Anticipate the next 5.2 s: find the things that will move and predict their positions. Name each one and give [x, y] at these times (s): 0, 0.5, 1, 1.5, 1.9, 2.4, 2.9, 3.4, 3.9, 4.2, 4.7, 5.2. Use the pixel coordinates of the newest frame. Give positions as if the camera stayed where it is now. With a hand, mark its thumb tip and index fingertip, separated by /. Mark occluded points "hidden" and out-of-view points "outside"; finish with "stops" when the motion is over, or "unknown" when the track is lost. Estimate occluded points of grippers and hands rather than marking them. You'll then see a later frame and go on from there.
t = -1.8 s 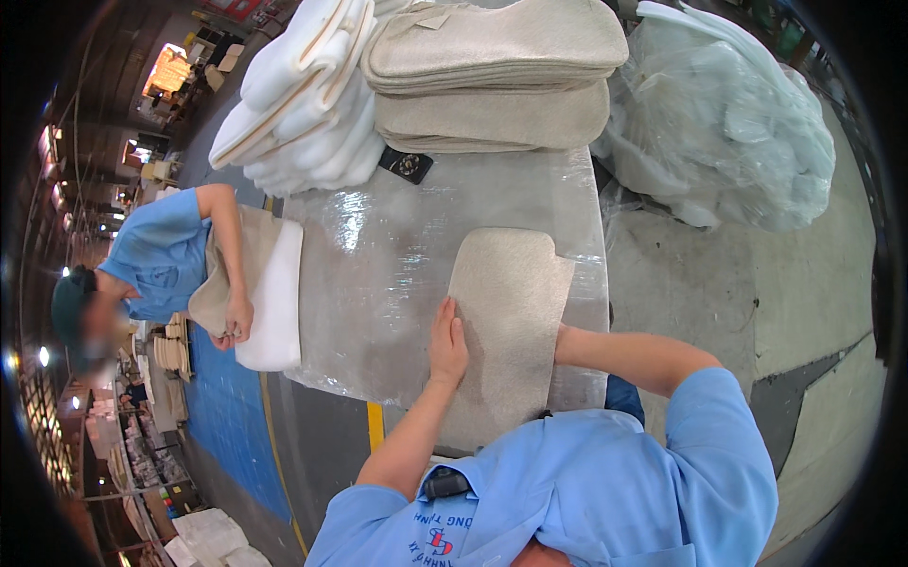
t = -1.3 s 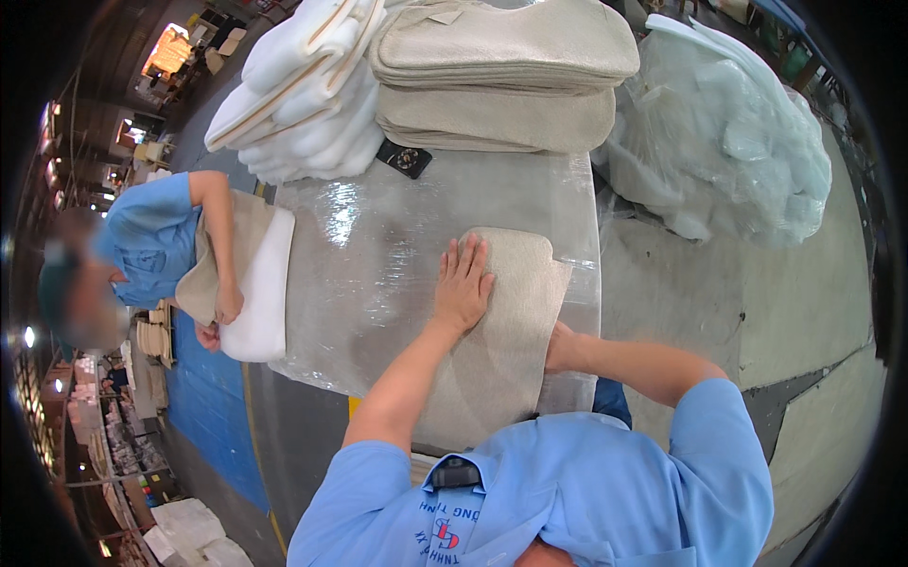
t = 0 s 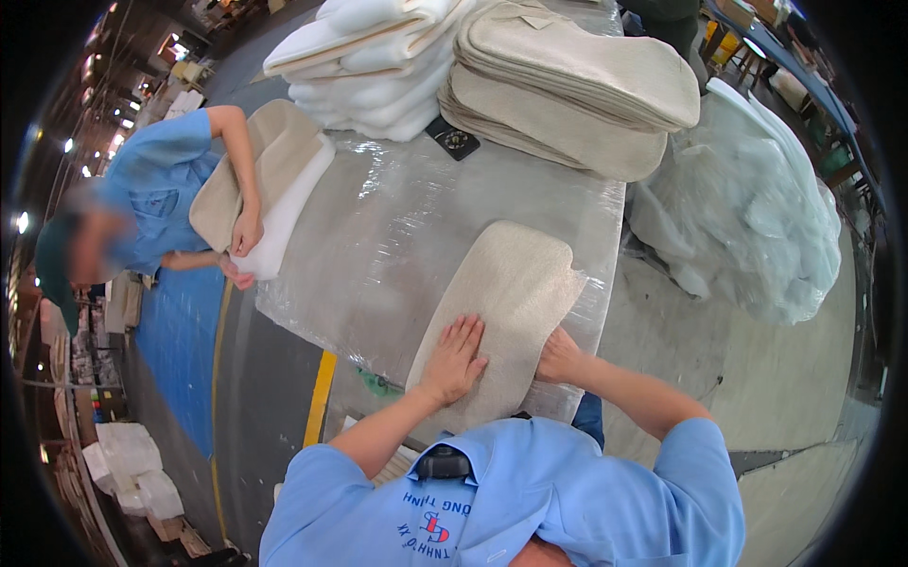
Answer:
beige fabric cushion cover: [497, 320] [502, 311] [515, 304] [499, 310] [500, 309] [502, 305] [495, 308] [494, 308] [498, 314] [497, 322] stops
white fiber padding scrap: hidden hidden hidden hidden hidden hidden hidden hidden hidden [558, 356] [653, 334] [640, 367]
left hand: [486, 363]/[478, 323] [455, 317]/[458, 289] [460, 314]/[466, 283] [475, 344]/[469, 305] [491, 296]/[489, 265] [479, 334]/[476, 297] [469, 352]/[463, 316] [470, 351]/[464, 316] [479, 327]/[474, 293] [514, 284]/[513, 249] [522, 305]/[522, 267] [537, 304]/[535, 265]
right hand: [513, 366]/[497, 333] [496, 357]/[478, 333] [496, 349]/[480, 329] [509, 367]/[489, 338] [498, 364]/[482, 337] [493, 364]/[479, 337] [489, 370]/[473, 343] [511, 377]/[485, 352] [519, 376]/[501, 356] [560, 364]/[555, 356] [683, 344]/[683, 338] [669, 322]/[666, 317]

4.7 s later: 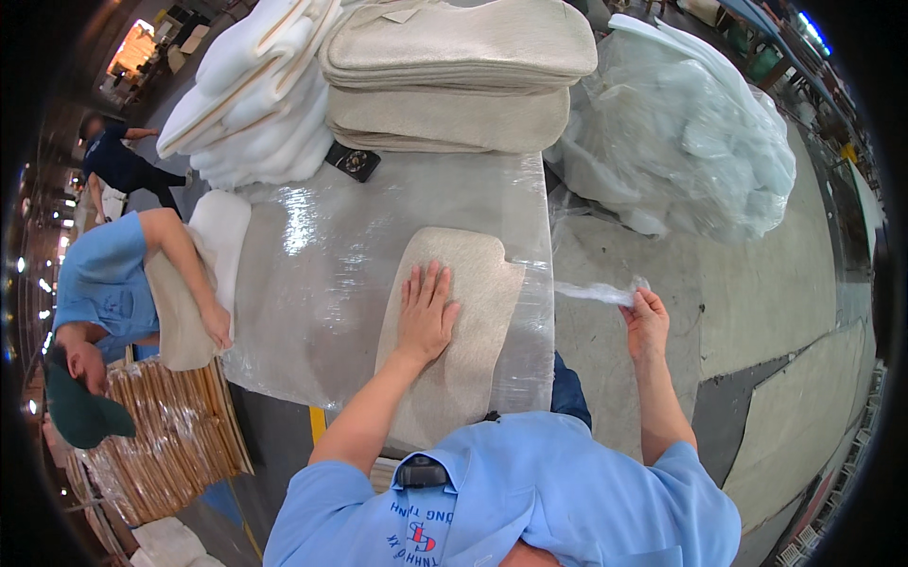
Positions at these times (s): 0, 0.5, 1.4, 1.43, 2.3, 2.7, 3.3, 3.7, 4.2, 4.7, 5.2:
beige fabric cushion cover: [445, 329] [445, 326] [448, 321] [449, 322] [458, 315] [462, 315] [456, 313] [456, 315] [456, 315] stops
white fiber padding scrap: [602, 292] [597, 328] [567, 365] [560, 362] hidden hidden hidden hidden hidden hidden hidden
left hand: [457, 304]/[446, 268] [472, 299]/[459, 263] [465, 393]/[464, 371] [461, 392]/[461, 374] [393, 367]/[379, 348] [400, 364]/[385, 340] [401, 364]/[386, 338] [401, 366]/[386, 340] [404, 362]/[388, 336] [447, 353]/[420, 320] [473, 386]/[457, 350]
right hand: [636, 292]/[635, 285] [613, 275]/[610, 271] [517, 384]/[504, 375] [511, 386]/[496, 378] unknown

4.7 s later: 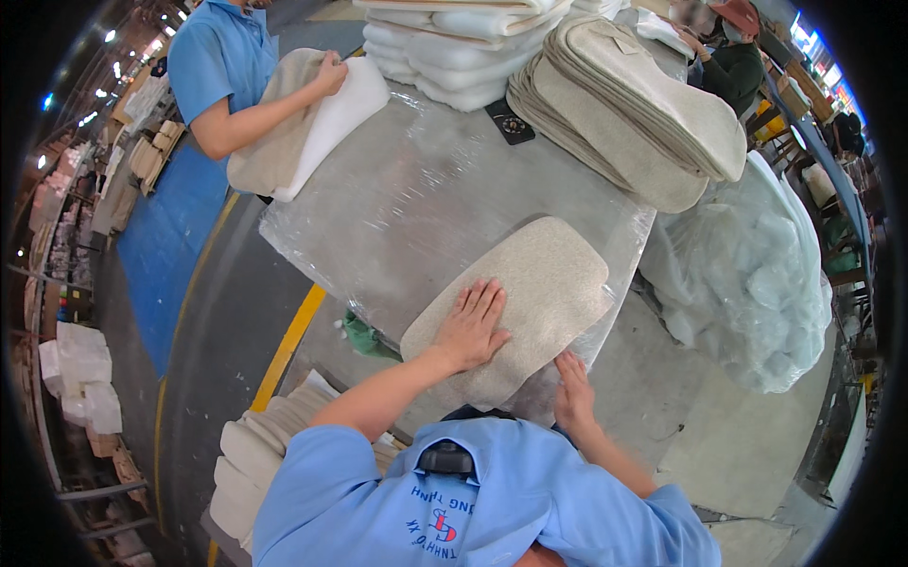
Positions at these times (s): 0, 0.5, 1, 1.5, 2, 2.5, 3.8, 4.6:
beige fabric cushion cover: [511, 306] [512, 312] [501, 316] [507, 320] [509, 313] [507, 306] [547, 339] [516, 322]
white fiber padding scrap: hidden [647, 387] [599, 387] [643, 452] [635, 444] [648, 433] hidden hidden
left hand: [504, 331]/[498, 288] [509, 373]/[513, 333] [548, 308]/[550, 273] [584, 291]/[587, 257] [495, 369]/[475, 329] [531, 394]/[519, 358] [411, 320]/[415, 316] [376, 353]/[374, 337]
right hand: [560, 380]/[556, 357] [682, 386]/[674, 382] [604, 348]/[616, 329] [640, 454]/[638, 461] [637, 445]/[626, 461] [677, 392]/[663, 404] [577, 460]/[573, 462] [535, 369]/[531, 366]

